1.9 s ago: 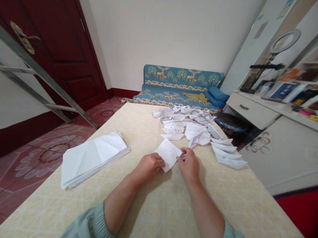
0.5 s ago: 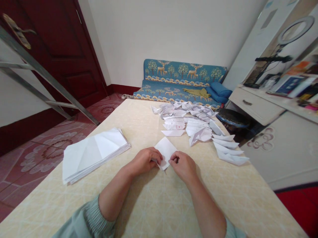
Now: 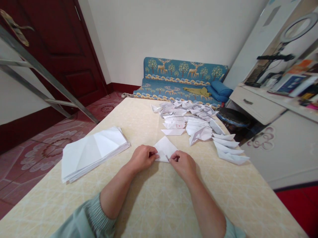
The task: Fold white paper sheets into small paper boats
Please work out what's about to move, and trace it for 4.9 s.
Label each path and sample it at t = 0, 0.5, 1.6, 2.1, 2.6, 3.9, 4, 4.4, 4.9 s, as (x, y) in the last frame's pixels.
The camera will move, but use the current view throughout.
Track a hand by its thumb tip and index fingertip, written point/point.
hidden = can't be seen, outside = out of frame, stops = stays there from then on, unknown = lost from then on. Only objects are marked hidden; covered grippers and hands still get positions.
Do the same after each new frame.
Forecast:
left hand: (157, 156)/(154, 159) (159, 156)/(154, 160) (159, 156)/(154, 159) (159, 155)/(154, 158) (158, 154)/(154, 158) (159, 157)/(153, 152) (159, 157)/(154, 155) (166, 151)/(163, 151) (165, 150)/(163, 154)
right hand: (173, 160)/(172, 161) (173, 159)/(172, 161) (172, 159)/(172, 161) (173, 159)/(172, 161) (173, 159)/(173, 160) (176, 150)/(179, 145) (176, 148)/(178, 145) (170, 150)/(171, 151) (169, 150)/(172, 161)

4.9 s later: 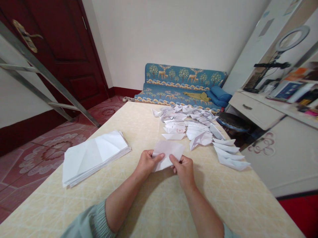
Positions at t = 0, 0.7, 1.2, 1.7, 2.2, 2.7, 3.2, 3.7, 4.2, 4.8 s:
folded white paper sheet: (167, 154) (172, 146) (171, 148) (164, 148) (173, 181) (170, 176) (165, 188) (167, 177) stops
left hand: (166, 155)/(164, 159) (160, 151)/(155, 145) (158, 148)/(155, 143) (159, 151)/(158, 155) (167, 171)/(165, 176) (165, 160)/(164, 163) (166, 169)/(166, 171) (162, 162)/(159, 157) (161, 165)/(159, 160) (161, 165)/(163, 163)
right hand: (170, 155)/(173, 166) (173, 153)/(173, 161) (166, 157)/(163, 159) (178, 152)/(176, 150) (171, 161)/(175, 145) (177, 157)/(177, 154) (169, 171)/(168, 172) (174, 165)/(174, 168) stops

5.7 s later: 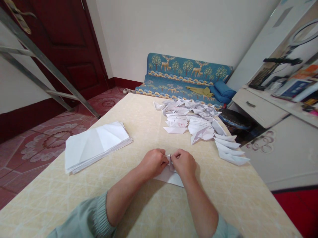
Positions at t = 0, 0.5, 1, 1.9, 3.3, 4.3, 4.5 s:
folded white paper sheet: (169, 173) (170, 172) (170, 173) (171, 174) (173, 172) (175, 162) (174, 162)
left hand: (166, 163)/(167, 167) (166, 165)/(165, 171) (164, 166)/(164, 173) (163, 170)/(163, 176) (170, 168)/(169, 151) (171, 153)/(167, 163) (171, 153)/(167, 163)
right hand: (175, 156)/(174, 159) (176, 156)/(175, 159) (176, 156)/(175, 159) (175, 156)/(175, 159) (172, 154)/(173, 156) (180, 148)/(179, 151) (181, 148)/(180, 151)

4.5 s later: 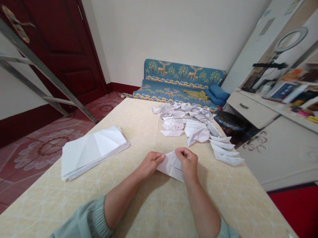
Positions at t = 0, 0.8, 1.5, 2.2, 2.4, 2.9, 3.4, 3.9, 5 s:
folded white paper sheet: (171, 165) (163, 159) (166, 158) (168, 162) (169, 160) (166, 157) (159, 169) (164, 167) (164, 164)
left hand: (167, 156)/(164, 166) (163, 152)/(162, 154) (163, 150)/(163, 150) (162, 150)/(159, 159) (166, 158)/(163, 160) (163, 152)/(162, 154) (161, 152)/(158, 158) (165, 159)/(164, 149) (160, 174)/(167, 163)
right hand: (177, 151)/(176, 154) (169, 153)/(171, 150) (165, 153)/(166, 150) (167, 157)/(167, 154) (167, 157)/(167, 155) (167, 153)/(167, 150) (168, 162)/(170, 167) (168, 158)/(167, 159) (173, 174)/(167, 167)

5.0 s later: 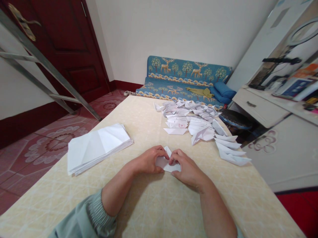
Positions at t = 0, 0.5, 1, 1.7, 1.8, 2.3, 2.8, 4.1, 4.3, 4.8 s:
folded white paper sheet: (168, 162) (168, 162) (167, 162) (167, 161) (167, 161) (166, 160) (167, 160) (167, 159) (168, 154) (166, 153)
left hand: (163, 172)/(171, 161) (161, 169)/(170, 161) (161, 170)/(170, 161) (159, 160)/(161, 159) (159, 159)/(160, 158) (159, 163)/(165, 153) (161, 159)/(161, 158) (162, 158)/(158, 153) (161, 148)/(159, 150) (165, 156)/(162, 151)
right hand: (176, 172)/(171, 165) (176, 171)/(170, 165) (178, 164)/(174, 166) (178, 163)/(178, 164) (178, 162)/(179, 164) (173, 166)/(168, 160) (171, 160)/(171, 162) (174, 158)/(177, 159) (175, 153)/(177, 155) (173, 153)/(175, 154)

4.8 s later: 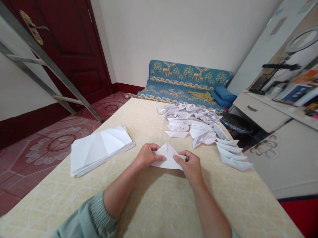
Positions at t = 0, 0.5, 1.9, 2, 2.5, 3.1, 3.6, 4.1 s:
folded white paper sheet: (168, 157) (163, 161) (169, 148) (169, 149) (169, 150) (169, 155) (168, 157) (168, 154)
left hand: (166, 159)/(164, 154) (166, 164)/(165, 158) (161, 145)/(160, 142) (160, 145)/(160, 144) (153, 149)/(160, 148) (154, 156)/(166, 154) (156, 160)/(163, 162) (160, 156)/(160, 159)
right hand: (175, 156)/(177, 158) (167, 164)/(170, 158) (179, 155)/(178, 155) (180, 154)/(179, 155) (188, 159)/(181, 155) (186, 165)/(178, 162) (181, 165)/(176, 164) (177, 158)/(178, 163)

